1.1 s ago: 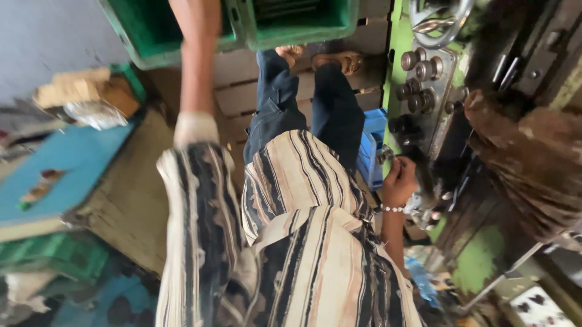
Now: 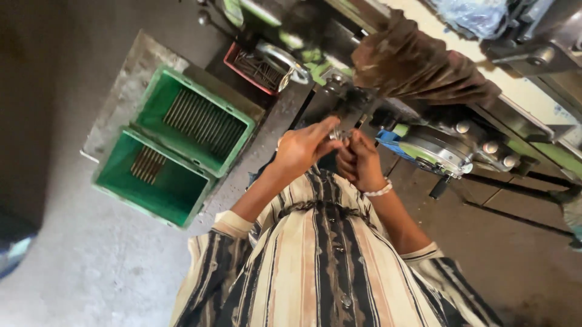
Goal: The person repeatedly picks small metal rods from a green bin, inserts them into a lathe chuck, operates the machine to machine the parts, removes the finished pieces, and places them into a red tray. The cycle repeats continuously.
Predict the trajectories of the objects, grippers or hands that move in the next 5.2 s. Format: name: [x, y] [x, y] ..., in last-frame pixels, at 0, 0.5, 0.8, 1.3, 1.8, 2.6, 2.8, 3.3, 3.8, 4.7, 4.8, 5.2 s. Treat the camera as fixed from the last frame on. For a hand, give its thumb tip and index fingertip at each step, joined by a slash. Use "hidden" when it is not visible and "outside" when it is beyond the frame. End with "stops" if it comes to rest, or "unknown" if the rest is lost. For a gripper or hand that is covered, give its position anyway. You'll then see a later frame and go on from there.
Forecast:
small steel rod: [333, 135] [312, 163] [298, 181] [308, 185] [323, 163] [433, 89] [474, 98] [503, 85] outside outside outside outside
small metal clamp collar: [339, 135] [348, 168] [307, 126] [331, 148] [344, 147] [473, 75] [547, 78] outside outside outside outside outside
small metal key wrench: hidden hidden [301, 125] [306, 136] [318, 140] [386, 96] [394, 88] [412, 78] hidden hidden hidden hidden
left hand: [338, 143]/[333, 120] [325, 167]/[327, 150] [273, 113]/[275, 124] [293, 131]/[293, 140] [307, 132]/[301, 138] [351, 84]/[336, 95] [377, 77]/[358, 92] [395, 62]/[368, 77] outside outside outside outside
right hand: [358, 132]/[347, 144] [332, 145]/[333, 156] [313, 132]/[315, 125] [312, 144]/[317, 137] [327, 146]/[329, 142] [387, 98]/[423, 106] [398, 89]/[419, 92] [409, 86]/[432, 90] [563, 20]/outside [550, 10]/[560, 14] [557, 11]/[565, 16] [551, 10]/[559, 16]

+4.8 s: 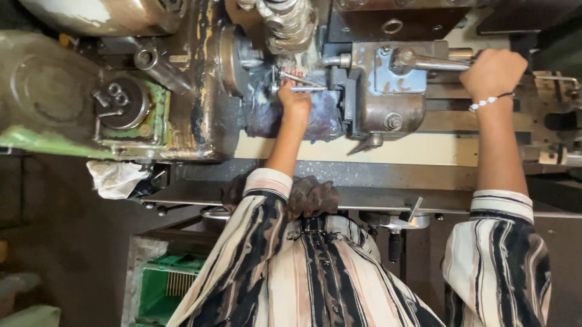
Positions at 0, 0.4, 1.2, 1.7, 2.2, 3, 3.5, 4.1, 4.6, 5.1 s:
small steel rod: [303, 80] [301, 75] [298, 80] [288, 73] [285, 64] [295, 77] [295, 77] hidden hidden hidden
small steel rod: [306, 89] [302, 87] [295, 89] [285, 81] [282, 77] [288, 91] [209, 145] [228, 261] [207, 285] hidden
small metal clamp collar: [277, 74] [276, 73] [272, 76] [262, 69] [260, 66] [266, 80] [266, 80] hidden hidden hidden
small metal clamp collar: [276, 89] [272, 94] [266, 95] [255, 87] [256, 91] [261, 101] [202, 149] [238, 256] [249, 268] [243, 246]
small metal key wrench: hidden hidden hidden hidden hidden hidden hidden [279, 232] [270, 236] [259, 241]
steel tailstock lever with black knob: [442, 64] [438, 63] [432, 70] [434, 70] [424, 68] [438, 71] [454, 89] hidden hidden hidden
left hand: [287, 77]/[286, 70] [282, 77]/[283, 75] [276, 78]/[279, 76] [264, 71]/[268, 71] [263, 71]/[267, 69] [272, 84]/[273, 79] [223, 150]/[212, 146] [256, 247]/[252, 247] [253, 259]/[248, 265] [259, 242]/[267, 242]
right hand: [473, 72]/[483, 73] [468, 71]/[479, 74] [457, 77]/[465, 77] [458, 76]/[469, 75] [447, 89]/[457, 88] [458, 86]/[488, 78] [420, 208]/[423, 206] [287, 236]/[283, 244] [267, 243]/[277, 255] [254, 243]/[254, 237]

